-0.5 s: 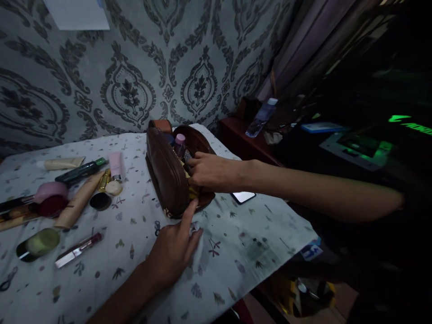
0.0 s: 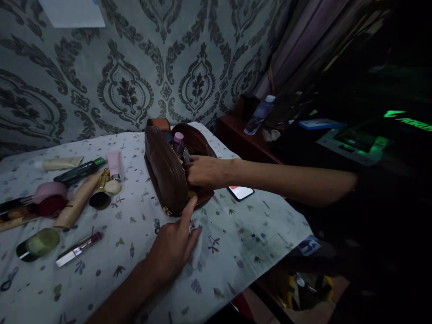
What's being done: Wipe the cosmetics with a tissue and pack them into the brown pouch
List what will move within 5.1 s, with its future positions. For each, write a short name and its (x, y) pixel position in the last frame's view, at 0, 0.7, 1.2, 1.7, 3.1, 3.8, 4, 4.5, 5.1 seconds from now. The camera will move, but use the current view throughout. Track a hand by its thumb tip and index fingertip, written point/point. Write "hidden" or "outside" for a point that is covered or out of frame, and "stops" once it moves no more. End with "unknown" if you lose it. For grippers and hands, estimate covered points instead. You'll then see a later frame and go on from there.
white tissue: hidden hidden hidden hidden (79, 259) (29, 259) outside hidden hidden
gold and black cosmetic tube: (15, 212) (15, 212) (15, 212) (15, 212) (15, 212) (15, 212) (15, 212) (24, 208) (15, 211)
lip gloss with silver cap: (79, 249) (79, 249) (79, 249) (79, 249) (79, 244) (83, 241) stops
left hand: (197, 227)/(195, 197) (196, 227)/(195, 198) (194, 226)/(191, 195) (124, 254)/(132, 239) (77, 248)/(83, 244) (11, 253)/(25, 237) outside (14, 215)/(27, 207) (17, 215)/(20, 211)
right hand: (193, 185)/(197, 184) (201, 179)/(204, 181) (201, 179)/(206, 185) (180, 177)/(186, 183) (93, 246)/(89, 243) (96, 244)/(92, 242) (96, 244)/(94, 242) (96, 241)/(92, 239) (96, 242)/(92, 239)

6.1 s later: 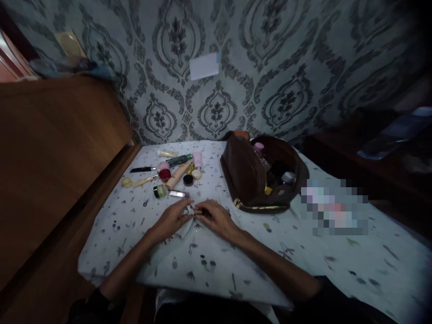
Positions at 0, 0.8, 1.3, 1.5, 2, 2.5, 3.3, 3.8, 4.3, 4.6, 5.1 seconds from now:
white tissue: hidden (200, 214) (196, 214) (186, 214) (182, 213) (182, 217) (184, 218) (193, 219) (194, 221) (186, 215) (201, 214)
gold and black cosmetic tube: (198, 212) (206, 214) (204, 213) (200, 212) (199, 212) (201, 210) (194, 206) (200, 201) (201, 208) (198, 210) (204, 202)
left hand: (192, 213)/(196, 201) (194, 214)/(199, 204) (191, 213)/(194, 208) (186, 211)/(187, 208) (182, 207)/(179, 214) (186, 198)/(186, 205) (184, 195)/(188, 201) (195, 204)/(198, 203) (192, 206)/(195, 202) (185, 202)/(185, 199) (199, 215)/(202, 202)
right hand: (198, 214)/(195, 207) (199, 217)/(199, 215) (199, 218)/(195, 212) (197, 217)/(196, 211) (197, 218)/(194, 210) (198, 215)/(196, 207) (195, 216)/(193, 211) (195, 214)/(197, 209) (202, 201)/(202, 204) stops

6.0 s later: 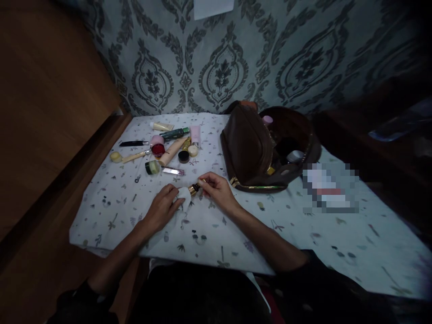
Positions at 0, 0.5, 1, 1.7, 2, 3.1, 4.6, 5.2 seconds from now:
white tissue: (183, 197) (188, 195) (197, 189) (184, 192) (179, 194) (196, 189) (196, 188) (183, 183)
gold and black cosmetic tube: (195, 188) (197, 186) (202, 184) (195, 185) (191, 186) (202, 182) (202, 184) (195, 183)
left hand: (183, 198)/(180, 201) (187, 195)/(189, 187) (197, 192)/(195, 185) (182, 198)/(183, 193) (173, 196)/(180, 197) (195, 191)/(197, 180) (188, 191)/(195, 186) (179, 185)/(184, 181)

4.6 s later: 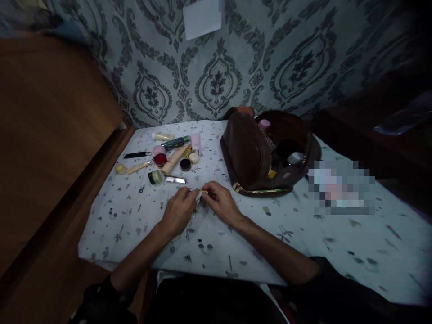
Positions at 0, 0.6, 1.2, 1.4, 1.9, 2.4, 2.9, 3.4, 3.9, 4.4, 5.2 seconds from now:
white tissue: (198, 196) (185, 192) (191, 193) (195, 195) (184, 192) (190, 193) (193, 196) (180, 195) (188, 201) (190, 205) (192, 212)
gold and black cosmetic tube: (204, 192) (197, 191) (199, 192) (201, 191) (196, 189) (198, 192) (199, 191) (193, 195) (197, 191) (205, 197) (204, 190)
left hand: (191, 199)/(198, 194) (182, 194)/(187, 189) (186, 197)/(191, 190) (190, 198)/(196, 192) (181, 195)/(186, 189) (186, 196)/(191, 191) (190, 199)/(194, 192) (182, 188)/(184, 183) (188, 190)/(186, 187) (198, 199)/(200, 187) (193, 187)/(191, 186)
right hand: (201, 192)/(202, 194) (202, 196)/(198, 191) (201, 194)/(200, 192) (201, 194)/(200, 192) (200, 195)/(197, 189) (200, 194)/(199, 194) (201, 191)/(197, 191) (200, 191)/(194, 192) (198, 193)/(197, 186) (198, 201)/(199, 202) (209, 196)/(211, 186)

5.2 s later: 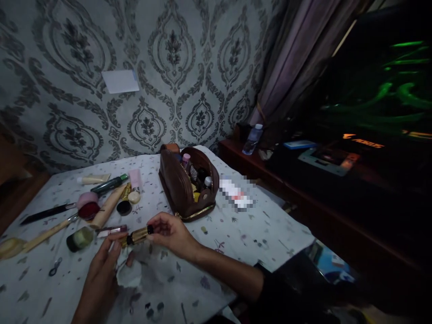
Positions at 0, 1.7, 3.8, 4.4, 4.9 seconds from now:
white tissue: (128, 270) hidden (143, 253) (143, 254) (139, 256)
gold and black cosmetic tube: (138, 236) (201, 179) (201, 184) hidden hidden
right hand: (142, 242)/(147, 227) (202, 183)/(199, 179) (203, 190)/(200, 182) (200, 191)/(197, 179) (183, 219)/(179, 223)

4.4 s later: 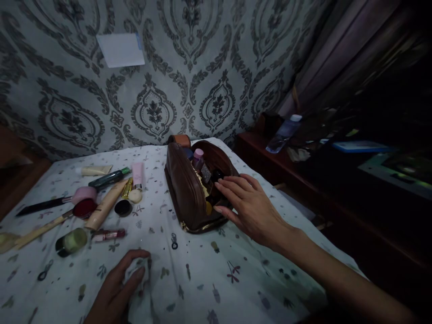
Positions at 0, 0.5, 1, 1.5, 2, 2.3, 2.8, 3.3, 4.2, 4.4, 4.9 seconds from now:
white tissue: (137, 274) (131, 281) (83, 274) (40, 260) (40, 253) (44, 254) (41, 253) (61, 253) (101, 251) (117, 244) (117, 242)
jar with pink lid: (84, 195) (84, 195) (84, 195) (84, 195) (78, 196) (79, 197) (84, 201) (75, 195) (130, 235) stops
left hand: (141, 263)/(146, 256) (139, 267)/(146, 260) (89, 253)/(98, 242) (38, 246)/(51, 241) (45, 244)/(56, 239) (46, 245)/(56, 236) (43, 248)/(55, 242) (45, 247)/(46, 238) (105, 251)/(113, 235) (118, 250)/(127, 236) (114, 241)/(126, 229)
right hand: (214, 204)/(211, 185) (190, 247)/(184, 250) (128, 233)/(123, 230) (75, 231)/(77, 220) (57, 205)/(86, 191) (67, 204)/(81, 192) (71, 214)/(83, 194) (62, 211)/(76, 183) (123, 256)/(125, 227) (124, 249)/(120, 223) (118, 254)/(118, 231)

